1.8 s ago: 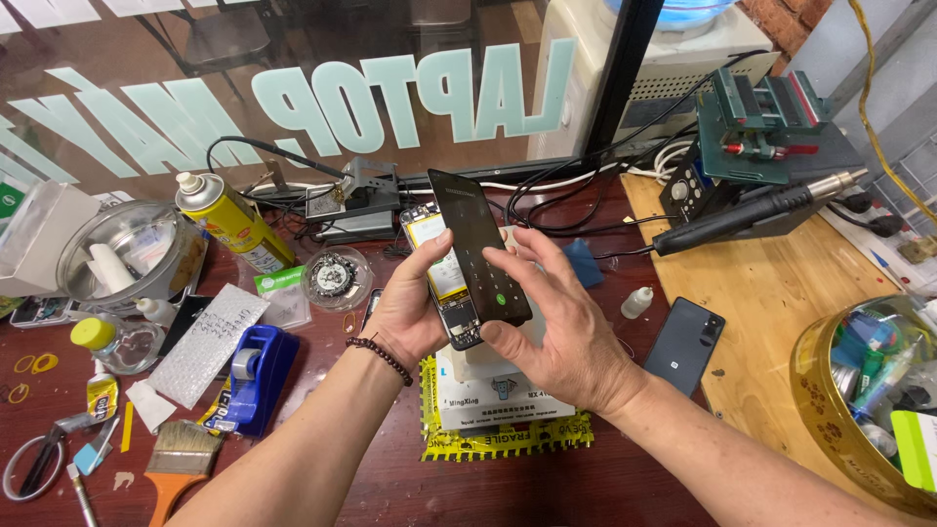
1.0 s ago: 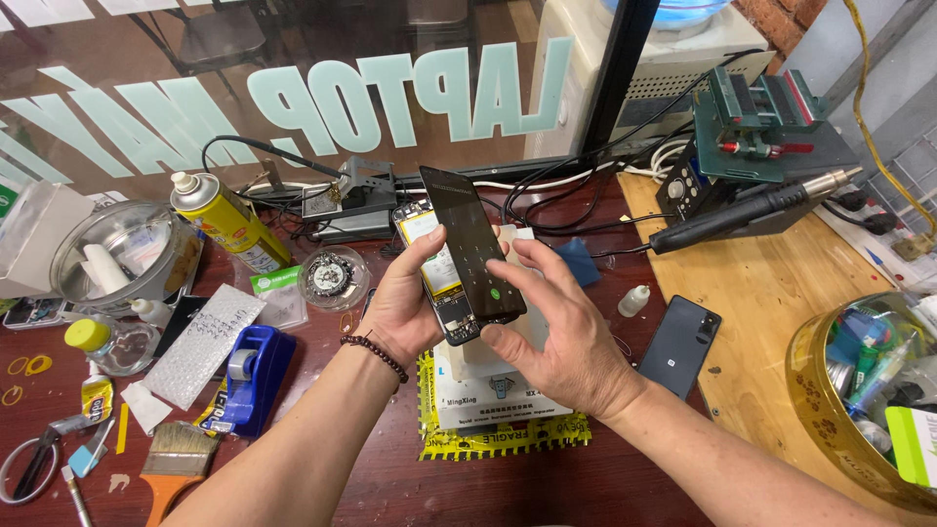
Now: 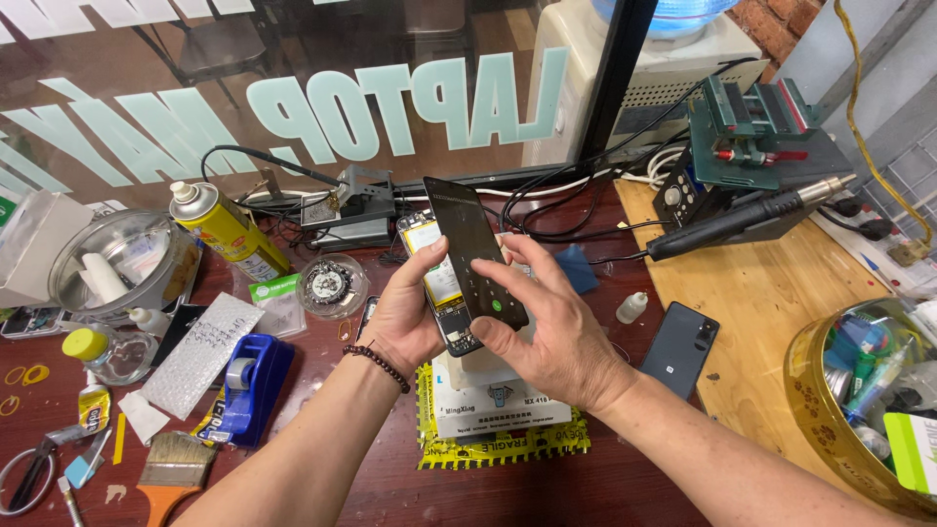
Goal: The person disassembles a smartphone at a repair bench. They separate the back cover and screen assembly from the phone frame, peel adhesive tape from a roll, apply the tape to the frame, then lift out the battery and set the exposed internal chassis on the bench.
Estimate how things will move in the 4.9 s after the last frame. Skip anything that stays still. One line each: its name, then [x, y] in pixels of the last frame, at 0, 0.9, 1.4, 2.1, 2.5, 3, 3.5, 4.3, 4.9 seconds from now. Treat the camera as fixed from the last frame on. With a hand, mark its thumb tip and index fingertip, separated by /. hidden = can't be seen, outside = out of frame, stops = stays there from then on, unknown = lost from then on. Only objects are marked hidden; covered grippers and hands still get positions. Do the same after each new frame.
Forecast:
phone screen panel with flex cable: [473, 252] [473, 251] [466, 250] [470, 249] [480, 232] [469, 229] [489, 253] [529, 256] [541, 254]
phone chassis with battery: [439, 281] [439, 277] [433, 276] [439, 277] [458, 263] [459, 271] [498, 296] stops
left hand: [443, 237]/[484, 235] [441, 233]/[487, 223] [435, 230]/[483, 221] [444, 232]/[483, 225] [433, 205]/[485, 219] [433, 261]/[444, 261] [456, 307]/[430, 309] [491, 293]/[503, 245] [503, 286]/[508, 241]
right hand: [470, 333]/[478, 265] [511, 339]/[518, 288] [502, 343]/[512, 285] [498, 319]/[515, 254] [499, 292]/[513, 245] [519, 274]/[499, 202] [542, 282]/[517, 205] [570, 321]/[581, 299] [559, 324]/[573, 286]

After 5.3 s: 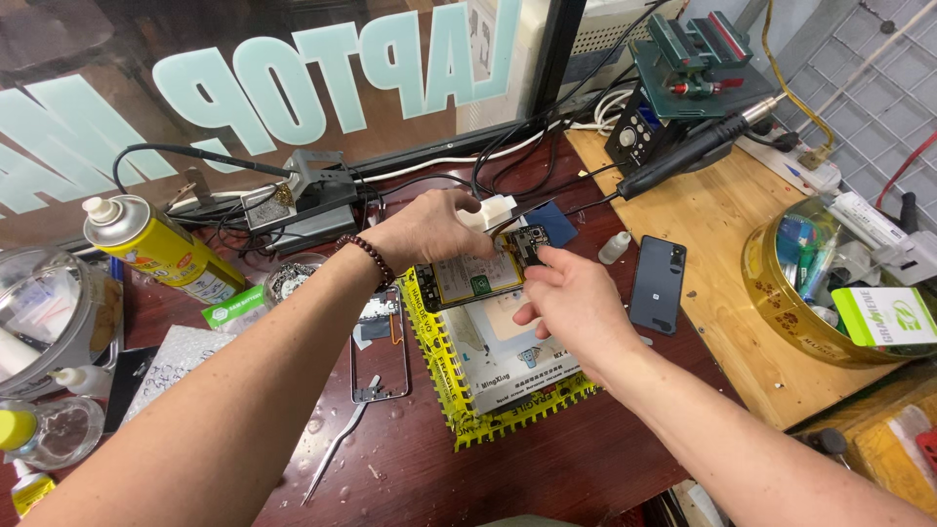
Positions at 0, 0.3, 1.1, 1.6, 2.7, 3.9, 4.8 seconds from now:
phone screen panel with flex cable: [515, 215] [516, 214] [517, 218] [516, 216] [446, 206] [403, 227] [383, 183]
left hand: [489, 256]/[472, 212] [490, 256]/[475, 213] [492, 254]/[478, 212] [491, 256]/[477, 212] [446, 189]/[470, 212] [362, 215]/[399, 224] [378, 197]/[397, 186]
right hand: [535, 289]/[543, 248] [539, 276]/[553, 251] [516, 263]/[520, 229] [514, 263]/[514, 237] [563, 199]/[553, 184] [440, 233]/[421, 235] [494, 288]/[476, 206]

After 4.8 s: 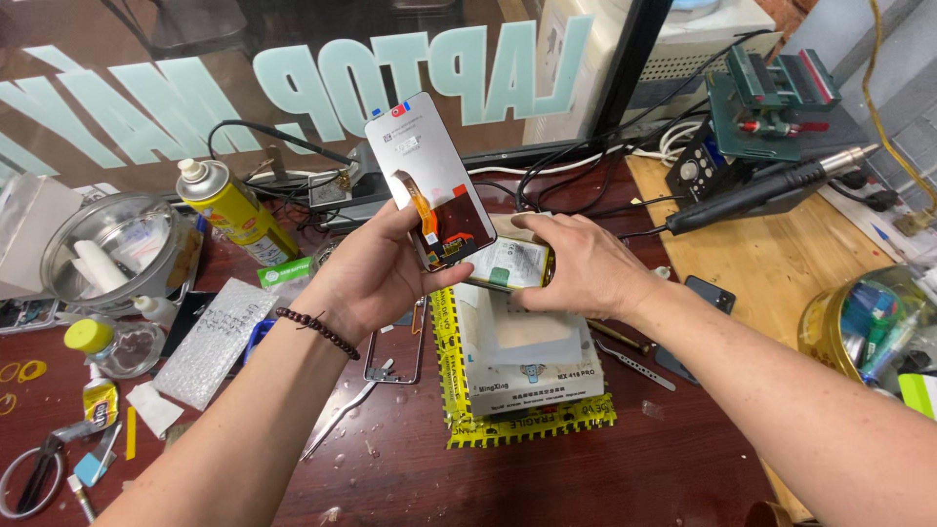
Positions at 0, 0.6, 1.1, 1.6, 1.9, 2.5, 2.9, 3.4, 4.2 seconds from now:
phone screen panel with flex cable: [430, 181] [536, 167] [509, 216] [516, 251] stops
phone chassis with battery: [509, 265] [763, 308] [724, 312] stops
red protective film: [451, 230] [451, 230] [451, 230] [451, 230] [451, 230] [451, 230] [451, 230] [511, 284] [521, 286]
left hand: [423, 194]/[444, 187] [535, 220]/[550, 203] [497, 277]/[516, 247] [513, 299]/[497, 288] [522, 335]/[486, 283] [521, 318]/[495, 269] [522, 317]/[497, 261] [523, 328]/[501, 258] [521, 332]/[502, 253]
right hand: [521, 300]/[519, 218] [718, 329]/[786, 308] [682, 270]/[695, 258] [535, 242]/[533, 233] [536, 247]/[545, 233] [547, 274]/[540, 241] [549, 275]/[542, 247] [547, 279]/[549, 260] [548, 271]/[548, 263]

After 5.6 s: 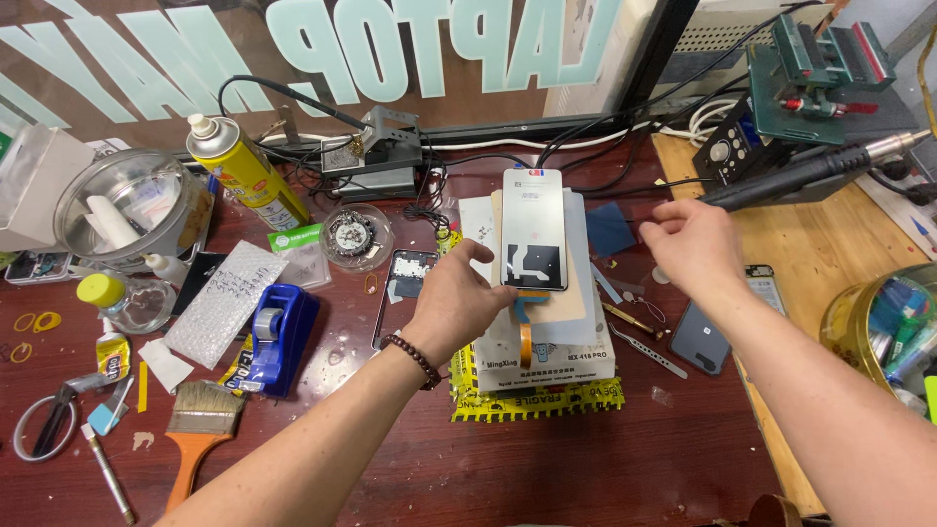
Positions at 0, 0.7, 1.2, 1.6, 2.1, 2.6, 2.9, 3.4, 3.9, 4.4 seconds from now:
left hand: [513, 295]/[488, 261] [516, 284]/[483, 251] [512, 272]/[487, 258] [503, 256]/[489, 274] [541, 332]/[543, 331] [537, 326]/[544, 331] [526, 309]/[540, 315] [528, 313]/[538, 311] stops
right hand: [645, 227]/[659, 214] [513, 249]/[524, 242] [514, 250]/[526, 242] [532, 272]/[531, 263] [544, 320]/[535, 304] [559, 282]/[548, 266] [541, 290]/[527, 271] [535, 293]/[502, 272] [530, 300]/[500, 279] [532, 302]/[498, 282]

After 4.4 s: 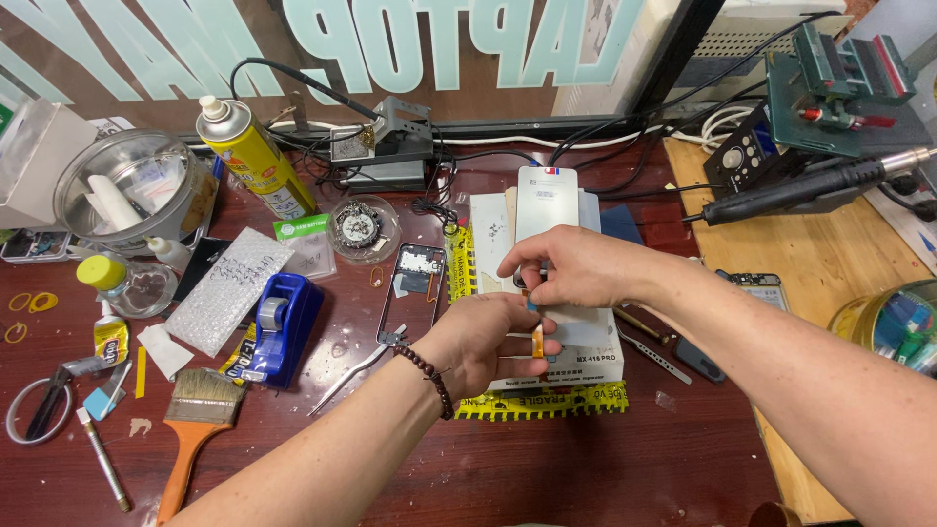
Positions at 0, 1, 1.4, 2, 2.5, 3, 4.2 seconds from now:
small blue film strip: [531, 306] [535, 310] [573, 278] hidden hidden hidden hidden
left hand: [532, 316]/[538, 311] [541, 328]/[541, 315] [539, 327]/[531, 311] [531, 343]/[524, 342] [482, 296]/[472, 297] [380, 259]/[378, 270] [110, 308]/[120, 305]
right hand: [537, 302]/[502, 280] [543, 296]/[508, 269] [586, 266]/[562, 237] [642, 218]/[640, 202] [522, 181]/[516, 185] [384, 215]/[380, 234] [166, 206]/[167, 237]

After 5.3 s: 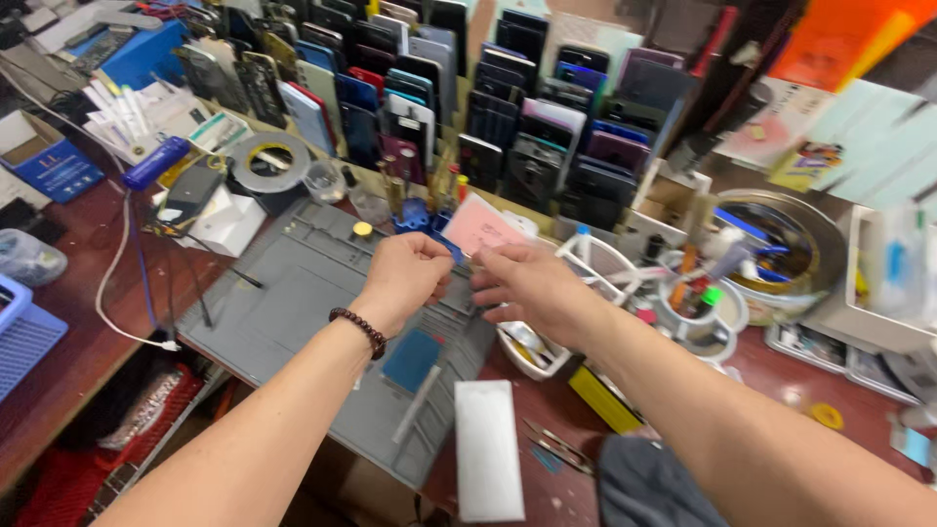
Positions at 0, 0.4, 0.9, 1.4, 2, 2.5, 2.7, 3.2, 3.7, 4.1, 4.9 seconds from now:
roll of adhesive tape: [269, 161] [281, 166] [311, 151] [688, 230] outside outside outside hidden hidden outside outside
left hand: [442, 261]/[445, 262] [314, 211]/[307, 201] [330, 196]/[317, 177] [604, 176]/[608, 210] [859, 353]/[868, 385] outside outside outside outside outside outside
right hand: [485, 253]/[473, 266] [488, 257]/[479, 269] [568, 241]/[550, 257] [855, 491]/[870, 496] [855, 481]/[849, 468] outside outside outside outside outside outside

